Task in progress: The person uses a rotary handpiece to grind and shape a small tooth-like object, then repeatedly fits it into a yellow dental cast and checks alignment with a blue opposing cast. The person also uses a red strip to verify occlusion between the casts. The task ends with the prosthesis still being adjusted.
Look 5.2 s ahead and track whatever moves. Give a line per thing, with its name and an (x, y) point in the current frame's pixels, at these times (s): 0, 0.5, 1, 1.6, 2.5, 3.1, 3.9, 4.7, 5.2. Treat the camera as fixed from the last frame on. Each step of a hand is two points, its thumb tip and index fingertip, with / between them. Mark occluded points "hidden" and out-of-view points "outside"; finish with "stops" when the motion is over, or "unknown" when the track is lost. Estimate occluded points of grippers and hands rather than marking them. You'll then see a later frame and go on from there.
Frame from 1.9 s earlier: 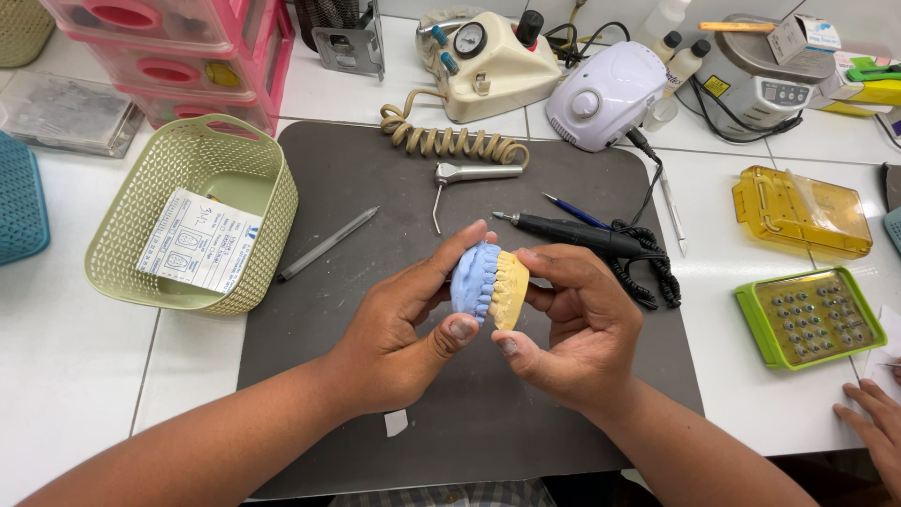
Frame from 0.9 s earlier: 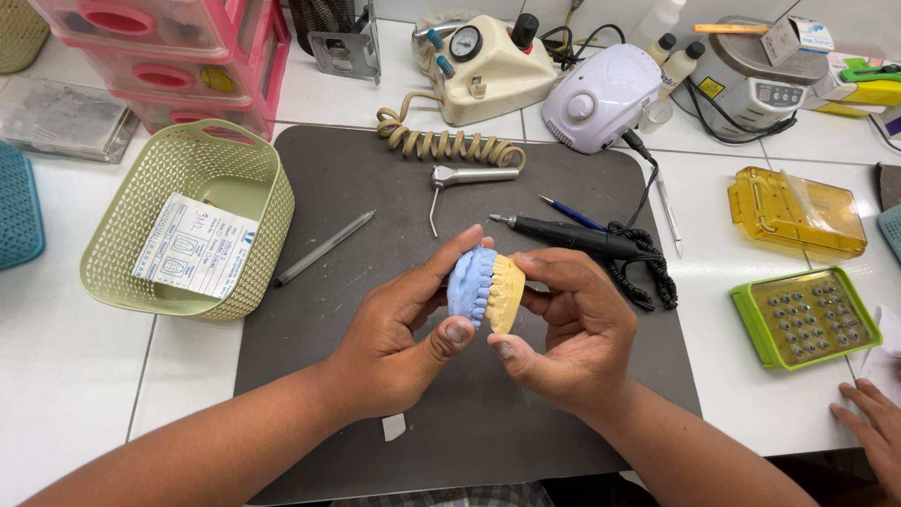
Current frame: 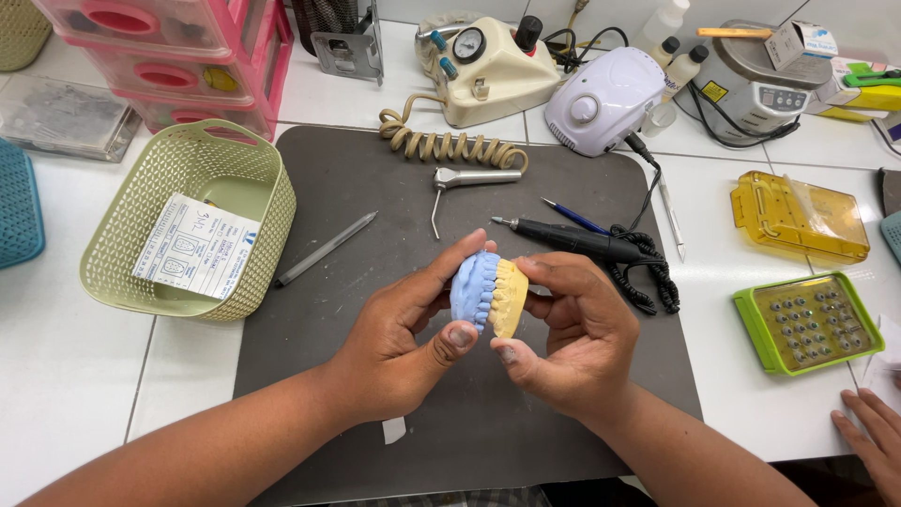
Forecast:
blue dental cast: (473, 289) (472, 289) (471, 291) (472, 290) (473, 295) (432, 250) (390, 210) (404, 209) (446, 250)
yellow dental cast: (508, 297) (508, 300) (507, 300) (507, 304) (506, 298) (578, 287) (495, 305) (504, 295) (504, 295)
red and blue articulating paper strip: (394, 428) (394, 428) (394, 428) (394, 428) (394, 428) (394, 428) (394, 428) (455, 318) (518, 214)
left hand: (473, 335)/(477, 235) (470, 336)/(476, 235) (471, 340)/(476, 239) (471, 337)/(475, 237) (483, 349)/(484, 243) (388, 224)/(442, 221) (329, 184)/(410, 174) (375, 209)/(401, 172) (415, 236)/(453, 213)
right hand: (501, 344)/(526, 266) (501, 349)/(526, 268) (501, 348)/(525, 267) (500, 355)/(525, 270) (502, 346)/(518, 264) (655, 269)/(552, 255) (499, 270)/(477, 279) (515, 321)/(506, 312) (571, 240)/(579, 231)

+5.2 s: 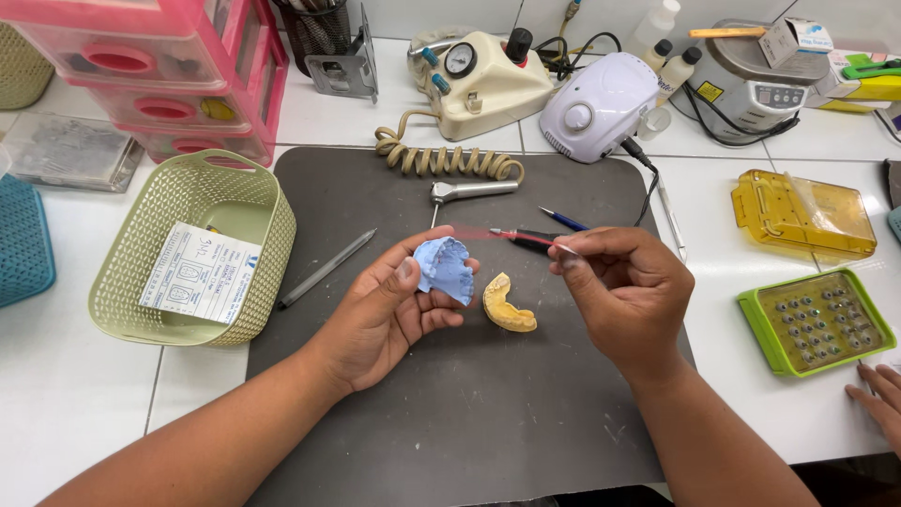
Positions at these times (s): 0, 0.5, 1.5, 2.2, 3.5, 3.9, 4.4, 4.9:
blue dental cast: (443, 268) (442, 270) (449, 306) (452, 320) (443, 311) (448, 318) stops
red and blue articulating paper strip: (510, 237) (515, 287) (471, 315) (478, 331) (483, 337) (510, 378) (489, 331) (496, 348)
left hand: (411, 257)/(450, 230) (444, 292)/(438, 237) (412, 293)/(470, 274) (434, 346)/(474, 283) (427, 344)/(462, 273) (430, 341)/(465, 274) (423, 336)/(469, 282) (442, 358)/(472, 284)
right hand: (567, 253)/(574, 244) (564, 260)/(568, 253) (532, 301)/(544, 290) (533, 295)/(549, 289) (542, 322)/(559, 313) (560, 325)/(567, 316) (541, 330)/(555, 327) (562, 344)/(571, 337)

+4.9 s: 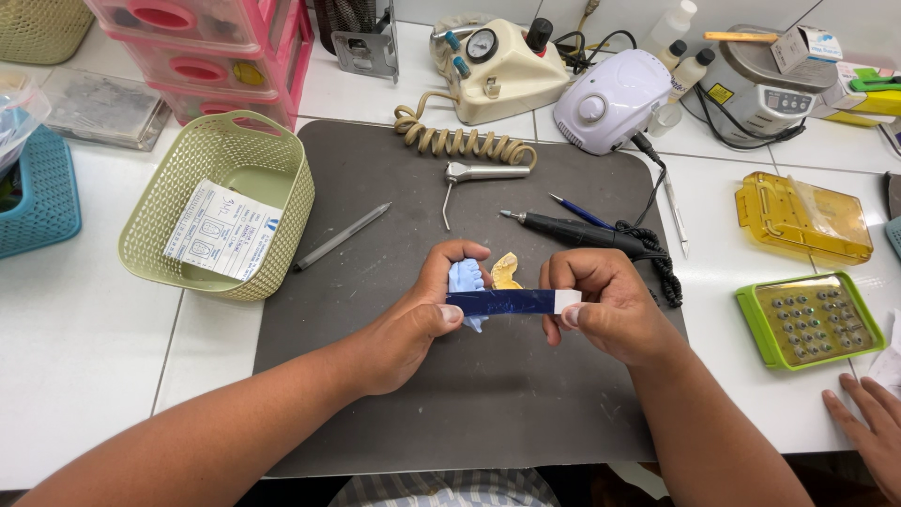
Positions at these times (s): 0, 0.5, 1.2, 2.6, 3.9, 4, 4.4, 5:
blue dental cast: (466, 286) (468, 291) (430, 253) (420, 244) (464, 310) (465, 310) (464, 315) (464, 318)
yellow dental cast: (505, 275) (505, 275) (542, 260) (601, 198) (508, 288) (509, 288) (506, 290) (502, 297)
red and blue articulating paper strip: (510, 301) (508, 310) (468, 263) (468, 248) (476, 345) (474, 347) (489, 353) (490, 372)
left hand: (453, 320)/(483, 256) (457, 324)/(486, 260) (420, 275)/(440, 234) (421, 266)/(425, 235) (455, 356)/(477, 271) (461, 360)/(482, 270) (493, 397)/(475, 265) (496, 397)/(478, 273)
right hand: (568, 314)/(576, 310) (561, 306)/(566, 306) (530, 293)/(522, 237) (669, 236)/(577, 196) (506, 372)/(502, 264) (506, 371)/(503, 264) (504, 369)/(499, 267) (503, 375)/(495, 270)

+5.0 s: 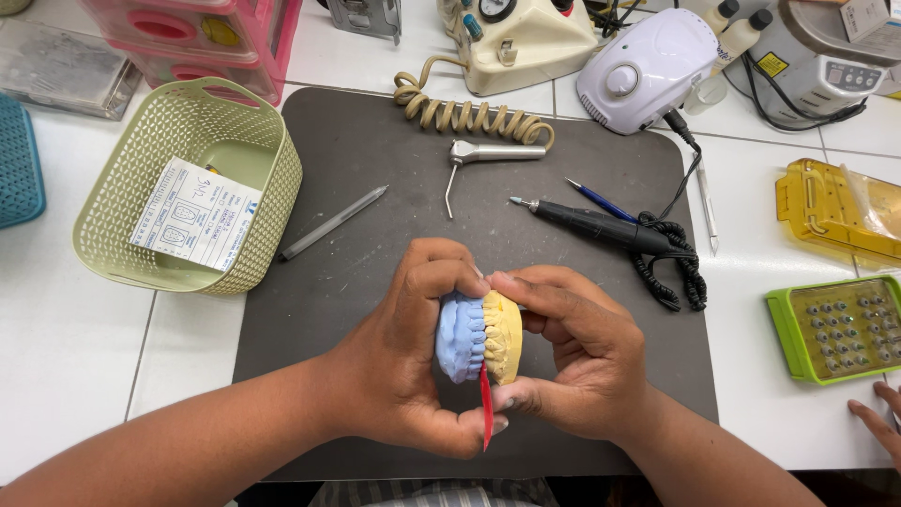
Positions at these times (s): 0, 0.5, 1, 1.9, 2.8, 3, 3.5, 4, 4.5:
blue dental cast: (459, 335) (460, 333) (484, 288) (483, 303) (474, 308) (472, 317) (469, 323) stops
yellow dental cast: (503, 337) (501, 329) (525, 288) (523, 303) (513, 314) (512, 321) stops
red and blue articulating paper strip: (486, 401) (491, 394) (517, 338) (511, 364) (492, 366) (494, 381) (489, 384) (483, 378) (482, 375)
left hand: (492, 423)/(477, 287) (475, 409)/(473, 282) (484, 344)/(490, 218) (474, 358)/(497, 233) (486, 385)/(488, 249) (501, 378)/(490, 257) (496, 380)/(488, 269) (488, 379)/(482, 274) (488, 377)/(482, 274)
right hand: (501, 406)/(499, 281) (510, 399)/(499, 273) (549, 336)/(554, 267) (536, 359)/(546, 276) (523, 368)/(536, 283) (522, 381)/(533, 292) (520, 381)/(531, 292) (519, 386)/(529, 301) (515, 386)/(527, 300)

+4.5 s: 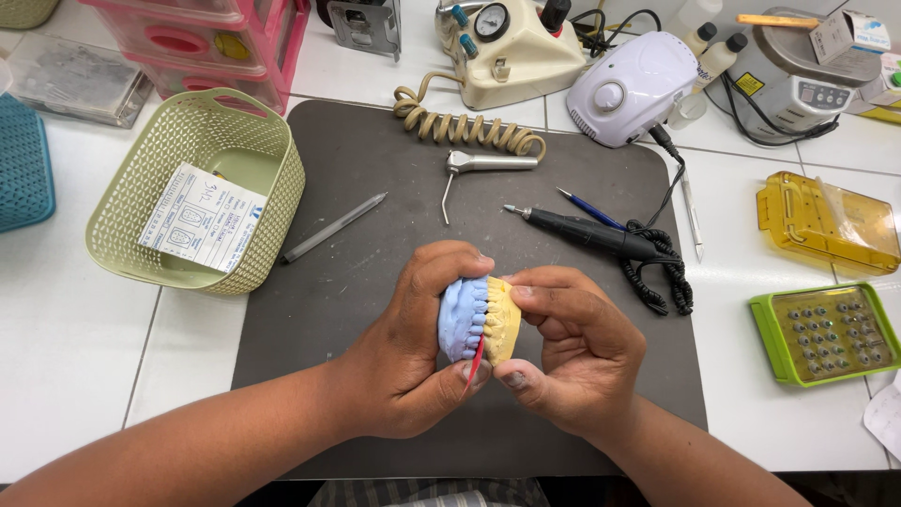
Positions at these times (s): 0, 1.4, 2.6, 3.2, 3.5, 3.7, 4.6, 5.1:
blue dental cast: (462, 318) (460, 298) (426, 278) stops
yellow dental cast: (501, 320) (495, 291) (475, 315) (477, 328) (481, 329) (481, 328) (490, 287) (490, 287)
red and blue articulating paper strip: (476, 363) (488, 328) (450, 233) stops
left hand: (482, 368)/(477, 270) (483, 343)/(476, 252) (481, 325)/(485, 291) (476, 317)/(472, 302) (481, 314)/(479, 293) (480, 315)/(480, 291) (468, 316)/(472, 302) (472, 321)/(485, 304)
right hand: (508, 376)/(519, 295) (510, 336)/(514, 276) (525, 276)/(462, 286) (508, 276)/(456, 292) (512, 274)/(465, 295) (513, 273)/(465, 294) (507, 291)/(497, 300) (498, 298)/(491, 308)

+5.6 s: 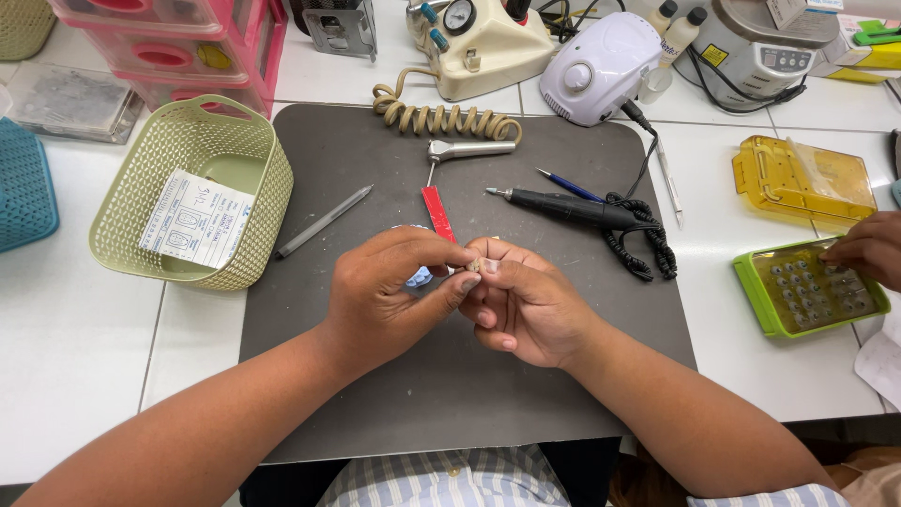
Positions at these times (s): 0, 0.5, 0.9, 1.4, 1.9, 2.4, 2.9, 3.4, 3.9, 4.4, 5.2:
small tooth-like dental crown: (476, 265) (454, 252) (444, 256) (435, 268) (437, 265) (441, 270) stops
black rotary handpiece: (569, 210) (569, 210) (553, 201) (523, 205) (501, 239) (497, 249) stops
left hand: (473, 277)/(468, 257) (453, 262)/(445, 246) (441, 268)/(439, 253) (432, 277)/(420, 267) (431, 276)/(417, 265) (437, 282)/(422, 272) stops
right hand: (489, 259)/(476, 270) (486, 256)/(475, 252) (536, 216)/(540, 185) (518, 221)/(509, 216) (438, 280)/(502, 242) (440, 281)/(501, 249) stops

